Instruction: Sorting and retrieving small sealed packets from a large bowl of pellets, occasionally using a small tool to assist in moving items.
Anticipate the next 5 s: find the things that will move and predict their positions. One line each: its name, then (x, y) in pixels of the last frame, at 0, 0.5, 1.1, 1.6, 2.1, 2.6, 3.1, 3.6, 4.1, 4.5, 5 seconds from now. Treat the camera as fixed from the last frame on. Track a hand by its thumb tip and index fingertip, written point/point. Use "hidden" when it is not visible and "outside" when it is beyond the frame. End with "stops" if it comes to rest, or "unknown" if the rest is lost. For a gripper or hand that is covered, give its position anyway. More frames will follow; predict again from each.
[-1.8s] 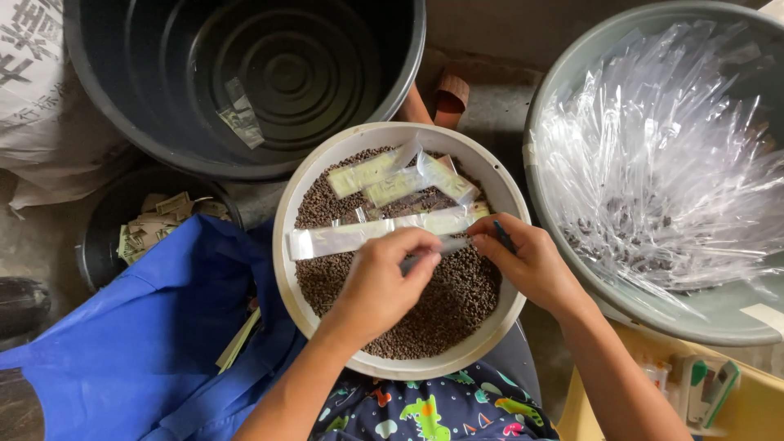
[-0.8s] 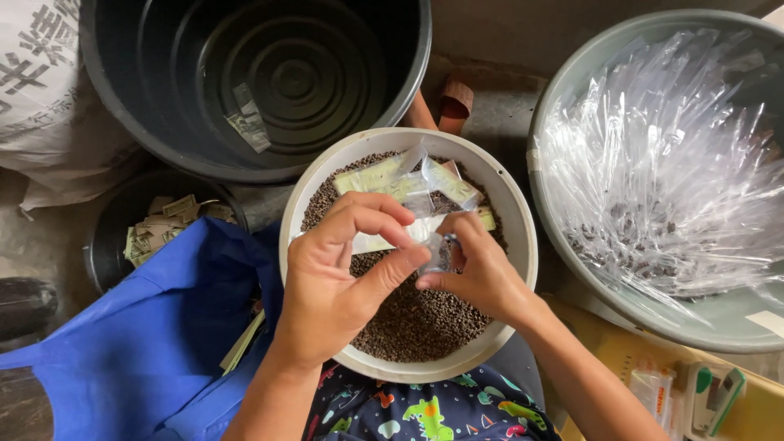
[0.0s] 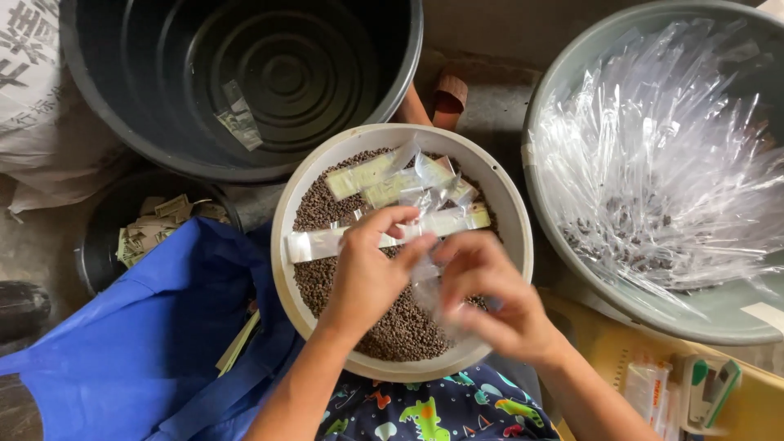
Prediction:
small blue spoon: (490, 300) (468, 258) (461, 292) (473, 296) (487, 277) (501, 259) (441, 247) (473, 253) (514, 249) (548, 246) (485, 233)
clear plastic sleeve: (428, 272) (427, 260) (431, 297) (410, 250) hidden hidden hidden hidden hidden hidden hidden
clear plastic sleeve: (427, 266) (427, 266) (427, 266) (427, 266) (428, 256) (434, 268) (375, 279) (385, 291) (443, 248) (462, 220) (460, 247)
left hand: (436, 239)/(420, 214) (430, 259)/(437, 239) (376, 199)/(382, 207) (375, 205)/(384, 220) (401, 280)/(411, 285) (433, 239)/(436, 227) (398, 327)/(329, 295) (461, 307)/(442, 270) (449, 263)/(426, 238) (413, 218)/(421, 214) (447, 254)/(459, 248)
right hand: (448, 312)/(442, 310) (430, 269)/(437, 262) (427, 286)/(423, 288) (443, 289)/(442, 297) (631, 216)/(647, 199) (518, 237)/(502, 216) (432, 258)/(432, 263) (473, 238)/(465, 255) (427, 278)/(420, 232) (505, 247)/(501, 246) (457, 232)/(476, 232)

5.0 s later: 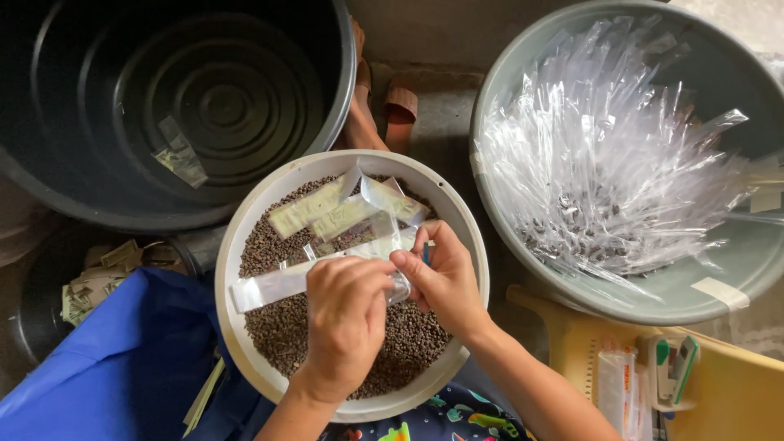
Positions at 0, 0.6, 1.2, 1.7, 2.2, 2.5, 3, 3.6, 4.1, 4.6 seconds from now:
small blue spoon: (426, 254) (428, 287) (437, 314) (428, 290) (419, 267) (451, 257) (385, 256) (406, 282) (418, 309) (429, 337)
clear plastic sleeve: (396, 276) (395, 306) (370, 276) hidden hidden hidden hidden hidden hidden hidden
clear plastic sleeve: hidden hidden hidden hidden (402, 244) (394, 244) (286, 351) (374, 303) (353, 316) (359, 302)
left hand: (386, 283)/(394, 278) (402, 318)/(398, 296) (331, 242)/(343, 242) (430, 241)/(431, 234) (408, 245)/(405, 241) (404, 252)/(403, 247) (321, 414)/(252, 403) (401, 343)/(372, 309) (377, 332)/(354, 303) (323, 238)/(345, 229)
right hand: (398, 256)/(419, 253) (402, 288)/(394, 260) (410, 313)/(412, 322) (575, 218)/(586, 208) (419, 250)/(410, 230) (451, 244)/(448, 217) (389, 271)/(377, 270) (400, 277)/(402, 282) (386, 322)/(348, 296) (397, 333)/(382, 332)

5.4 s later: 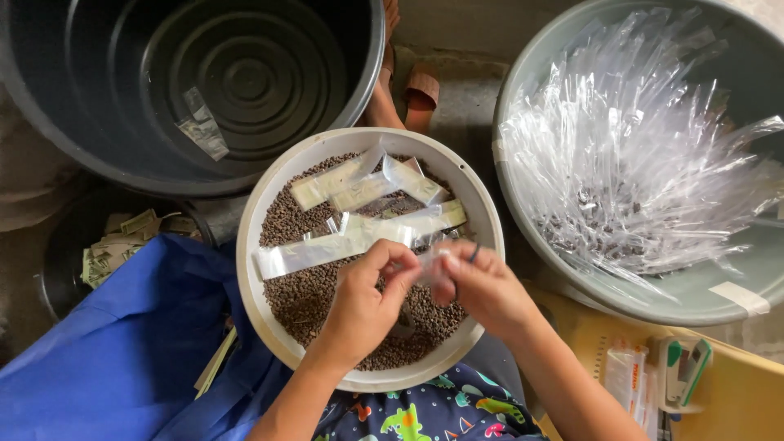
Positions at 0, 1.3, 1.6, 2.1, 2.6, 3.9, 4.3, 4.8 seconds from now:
small blue spoon: (467, 265) (504, 253) (406, 242) (442, 253) hidden (454, 264) (448, 273) (477, 266)
clear plastic sleeve: hidden (408, 267) (359, 323) (370, 322) (381, 268) (417, 264) (412, 269) (488, 171)
left hand: (419, 272)/(422, 265) (443, 236)/(445, 231) (385, 359)/(334, 337) (413, 328)/(397, 312) (391, 280)/(349, 260) (406, 283)/(398, 274) (418, 266)/(420, 271) (443, 194)/(442, 173)
right hand: (452, 255)/(443, 270) (513, 227)/(491, 220) (401, 262)/(390, 260) (445, 224)/(438, 250) (388, 306)/(379, 300) (440, 261)/(425, 254) (419, 263)/(416, 241) (539, 235)/(540, 237)

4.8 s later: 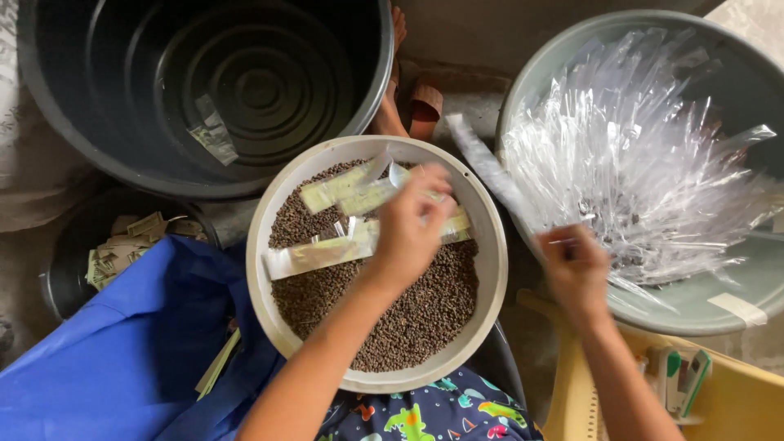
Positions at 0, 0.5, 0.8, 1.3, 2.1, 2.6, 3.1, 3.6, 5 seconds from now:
small blue spoon: (483, 266) (509, 261) (406, 246) (446, 260) (527, 218) (461, 289) (447, 276) (448, 289) (452, 256)
clear plastic sleeve: hidden (426, 236) (376, 301) (338, 308) (450, 253) (420, 288) (407, 281) (413, 296) hidden
left hand: (451, 195)/(450, 175) (447, 233)/(448, 233) (389, 331)/(346, 309) (421, 327)/(405, 311) (419, 291)/(426, 308) (400, 282)/(414, 262) (408, 289)/(401, 276) (406, 261)/(408, 269) (416, 239)/(419, 235)
right hand: (543, 238)/(543, 240) (520, 236)/(500, 230) (401, 265)/(388, 259) (449, 230)/(440, 256) (498, 216)/(496, 215) (434, 297)/(438, 299) (416, 286)/(417, 277) (420, 284)/(416, 280) (452, 245)/(454, 225)

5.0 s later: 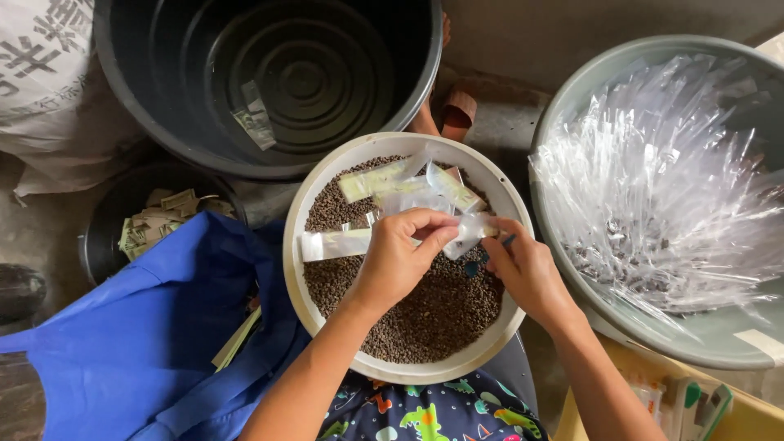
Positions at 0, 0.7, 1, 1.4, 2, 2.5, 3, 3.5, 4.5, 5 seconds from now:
small blue spoon: (488, 255) (428, 266) (486, 248) (524, 235) (584, 224) (489, 238) (507, 262) (489, 310) (485, 239) (473, 247)
clear plastic sleeve: (463, 235) (384, 306) (411, 312) (420, 321) (495, 242) (474, 248) (463, 266) (418, 232) hidden hidden
left hand: (460, 232)/(463, 228) (410, 300)/(350, 275) (454, 322)/(440, 303) (454, 282)/(441, 257) (454, 261)/(461, 274) (452, 271)/(476, 262) (459, 271)/(457, 262) (366, 158)/(371, 168) (480, 240)/(484, 236) (452, 241)/(457, 231)
right hand: (488, 244)/(492, 225) (419, 277)/(417, 287) (491, 221)/(477, 237) (522, 232)/(502, 231) (561, 203)/(549, 225) (477, 239)/(474, 246) (484, 259)/(478, 275) (463, 295)/(460, 297) (462, 242)/(454, 237) (485, 230)/(479, 227)

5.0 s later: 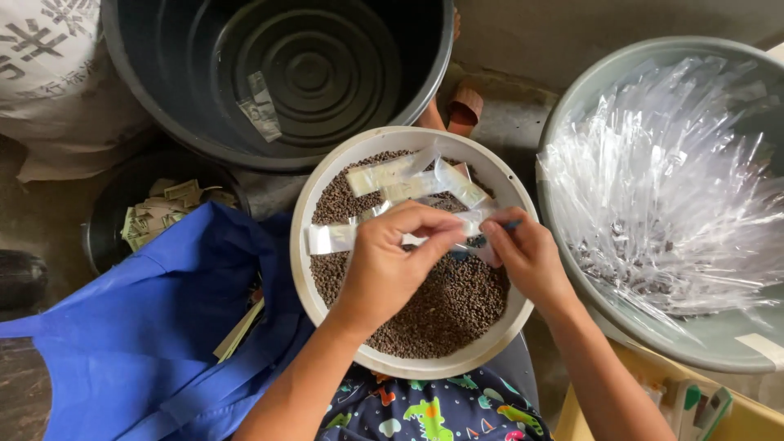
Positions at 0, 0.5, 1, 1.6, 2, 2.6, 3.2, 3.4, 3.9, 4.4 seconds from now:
small blue spoon: (478, 244) hidden hidden (499, 249) (496, 251) (467, 271) (433, 265) (460, 253) (545, 240) (562, 243)
clear plastic sleeve: (478, 239) (489, 308) (489, 311) (420, 288) (441, 253) (442, 253) (419, 291) (406, 283) (424, 270) (491, 261)
left hand: (462, 236)/(468, 225) (491, 322)/(482, 313) (480, 334)/(474, 325) (464, 327)/(445, 315) (468, 267)/(459, 246) (453, 252)/(448, 231) (442, 314)/(383, 281) (450, 303)/(417, 290) (468, 275)/(454, 250) (471, 290)/(477, 297)
right hand: (490, 228)/(485, 224) (440, 261)/(431, 262) (450, 287)/(439, 269) (510, 219)/(492, 238) (476, 260)/(460, 240) (479, 254)/(459, 221) (427, 299)/(418, 283) (466, 232)/(456, 250) (530, 243)/(506, 239) (524, 239)/(523, 239)

